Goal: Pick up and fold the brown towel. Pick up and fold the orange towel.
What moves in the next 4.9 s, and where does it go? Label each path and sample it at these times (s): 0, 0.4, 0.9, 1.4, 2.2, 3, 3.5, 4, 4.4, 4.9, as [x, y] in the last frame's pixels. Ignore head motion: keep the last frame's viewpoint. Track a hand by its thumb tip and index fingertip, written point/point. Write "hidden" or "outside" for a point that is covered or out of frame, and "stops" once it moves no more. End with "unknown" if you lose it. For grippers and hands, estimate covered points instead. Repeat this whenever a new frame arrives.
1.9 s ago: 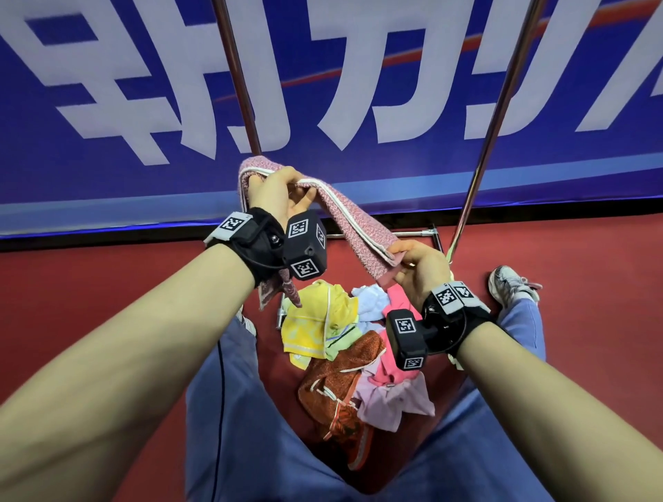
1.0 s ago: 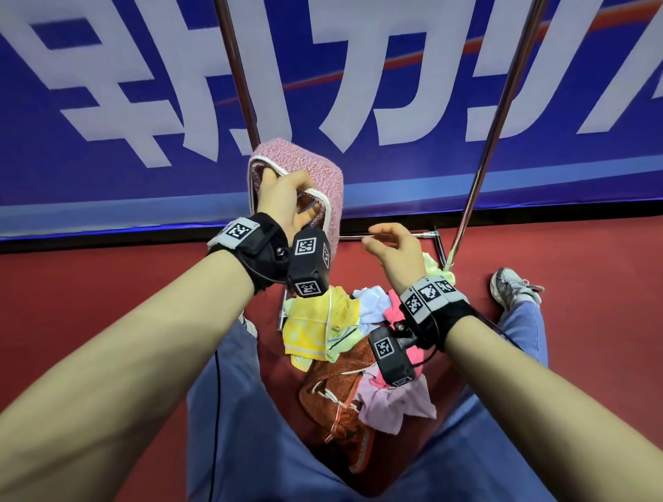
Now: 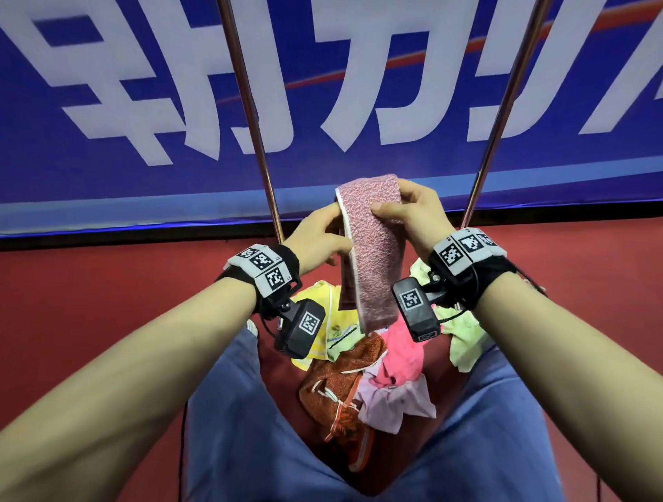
pinkish-brown speckled towel: [373, 243] [376, 240] [372, 244] [346, 248] [309, 171] [285, 77] [281, 80] [278, 100] stops
left hand: [346, 247]/[362, 212] [342, 217]/[336, 210] [337, 205]/[351, 194] [336, 189]/[341, 182] [279, 26]/[286, 15] outside [246, 27]/[238, 18] [314, 221]/[318, 225] [349, 296]/[350, 297] [339, 328]/[338, 327]
right hand: [370, 211]/[367, 191] [374, 204]/[366, 189] [378, 207]/[369, 193] [364, 196]/[384, 164] [296, 55]/[303, 19] outside [265, 17]/outside [337, 219]/[337, 215] [370, 287]/[373, 285] [368, 332]/[368, 327]

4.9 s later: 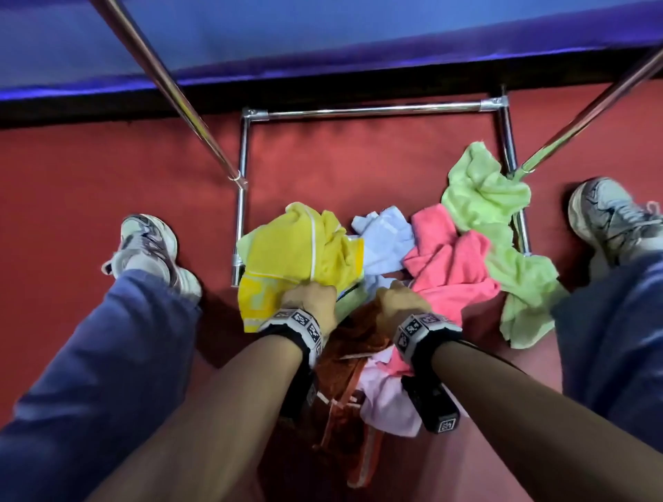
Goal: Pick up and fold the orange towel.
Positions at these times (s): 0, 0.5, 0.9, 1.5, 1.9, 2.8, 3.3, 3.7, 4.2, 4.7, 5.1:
rust-orange towel: [347, 388] [350, 383] [352, 384] [346, 341] [323, 432] hidden hidden hidden hidden hidden hidden
left hand: [329, 308]/[327, 302] [337, 317]/[342, 311] [349, 321]/[347, 291] [358, 298]/[351, 290] [362, 281]/[354, 261] unknown
right hand: [379, 314]/[379, 296] [365, 333]/[355, 325] [376, 305]/[366, 305] [389, 247]/[370, 241] [457, 193]/[402, 190] unknown

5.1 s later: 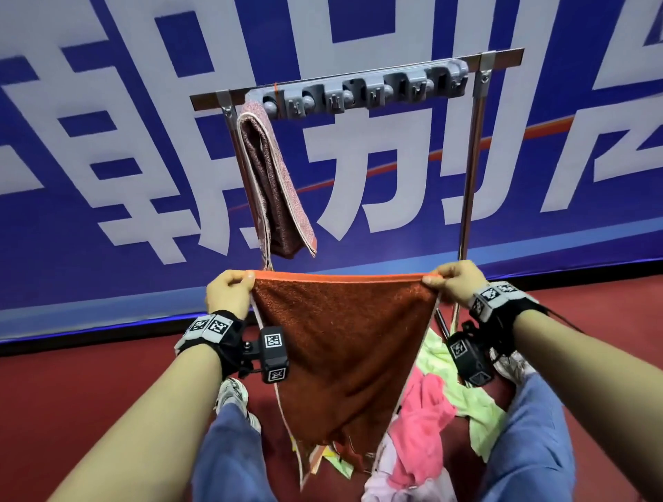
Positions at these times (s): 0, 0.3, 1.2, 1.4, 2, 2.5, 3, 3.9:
rust-orange towel: [342, 357] [354, 333] [367, 378] [366, 378] [367, 381] [356, 367] [361, 367] [356, 325]
left hand: [250, 274]/[252, 278] [256, 273]/[259, 277] [354, 312]/[354, 312] [357, 316]/[358, 316] [360, 328]/[356, 323] [323, 308]/[323, 304] [331, 299]/[331, 296] [305, 250]/[304, 247]
right hand: [423, 284]/[430, 290] [431, 235]/[432, 242] [359, 318]/[360, 317] [359, 322]/[364, 321] [364, 320]/[361, 320] [382, 337]/[387, 331] [365, 339]/[370, 341] [393, 236]/[392, 224]

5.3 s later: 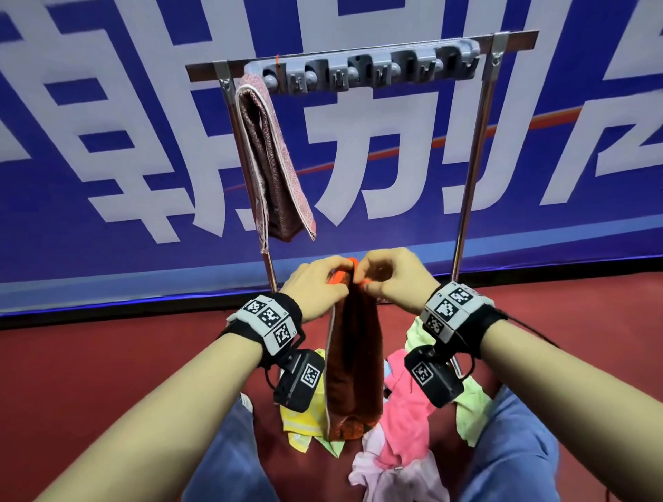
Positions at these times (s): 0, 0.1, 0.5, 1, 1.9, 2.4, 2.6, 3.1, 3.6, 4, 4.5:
rust-orange towel: [355, 352] [354, 358] [355, 365] [355, 363] [366, 337] [363, 349] [363, 357] [364, 347] [363, 341] [359, 327] [364, 322]
left hand: [346, 291]/[363, 267] [348, 292]/[364, 268] [346, 298]/[352, 290] [338, 282]/[362, 246] [347, 212]/[360, 195] [355, 257]/[360, 246] [354, 284]/[361, 277] [356, 305]/[362, 298] [352, 299]/[350, 293] [363, 305]/[356, 293] [358, 299]/[361, 292]
right hand: [367, 289]/[356, 284] [357, 293]/[343, 291] [352, 299]/[344, 294] [355, 286]/[359, 279] [361, 209]/[367, 201] [365, 252]/[374, 247] [371, 279]/[376, 275] [377, 305]/[372, 297] [369, 296]/[368, 289] [357, 297]/[358, 286] [365, 293]/[361, 303]

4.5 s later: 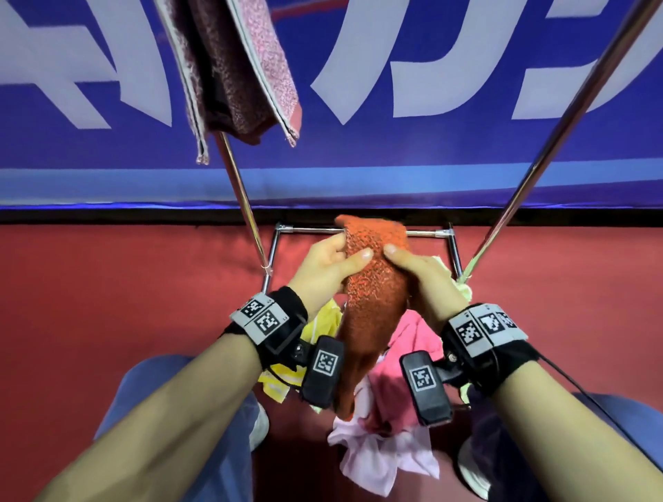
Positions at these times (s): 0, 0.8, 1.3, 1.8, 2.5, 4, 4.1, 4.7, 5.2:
rust-orange towel: [371, 295] [373, 291] [380, 267] [363, 238] [353, 246] [344, 282] [349, 298] [351, 266] [356, 305]
left hand: [366, 258]/[373, 246] [373, 269]/[374, 243] [351, 283]/[368, 215] [370, 268]/[355, 211] [359, 294]/[386, 252] [365, 276]/[336, 232] [365, 274]/[344, 250] [361, 282]/[348, 276] [362, 290]/[357, 280]
right hand: [380, 250]/[370, 262] [392, 244]/[385, 251] [396, 249]/[403, 236] [372, 278]/[383, 262] [363, 303]/[348, 282] [372, 277]/[368, 274] [372, 276]/[367, 274] [362, 278]/[356, 281] [364, 282]/[358, 278]

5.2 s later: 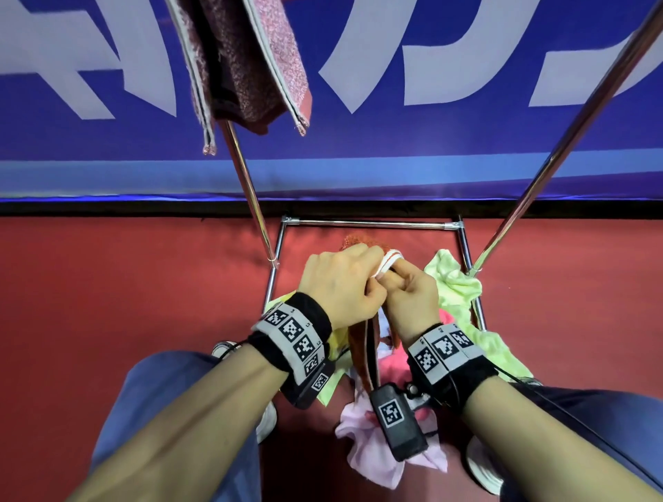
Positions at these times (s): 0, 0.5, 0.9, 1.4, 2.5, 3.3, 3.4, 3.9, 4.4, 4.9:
rust-orange towel: [367, 300] [353, 310] [356, 333] [352, 316] [360, 320] [363, 317] [362, 320] [363, 319] [373, 286] [382, 275]
left hand: [373, 284]/[368, 274] [374, 271]/[360, 260] [365, 284]/[352, 279] [364, 258]/[358, 260] [366, 284]/[370, 270] [367, 273]/[360, 264] [364, 271]/[358, 263] [360, 281]/[374, 258] [371, 284]/[376, 224] [360, 255]/[365, 248]
right hand: [375, 277]/[369, 273] [378, 271]/[367, 277] [364, 279]/[372, 307] [375, 267]/[373, 273] [371, 275]/[362, 274] [373, 284]/[365, 288] [371, 284]/[361, 288] [369, 288]/[359, 271] [377, 266]/[379, 265] [405, 245]/[398, 240]

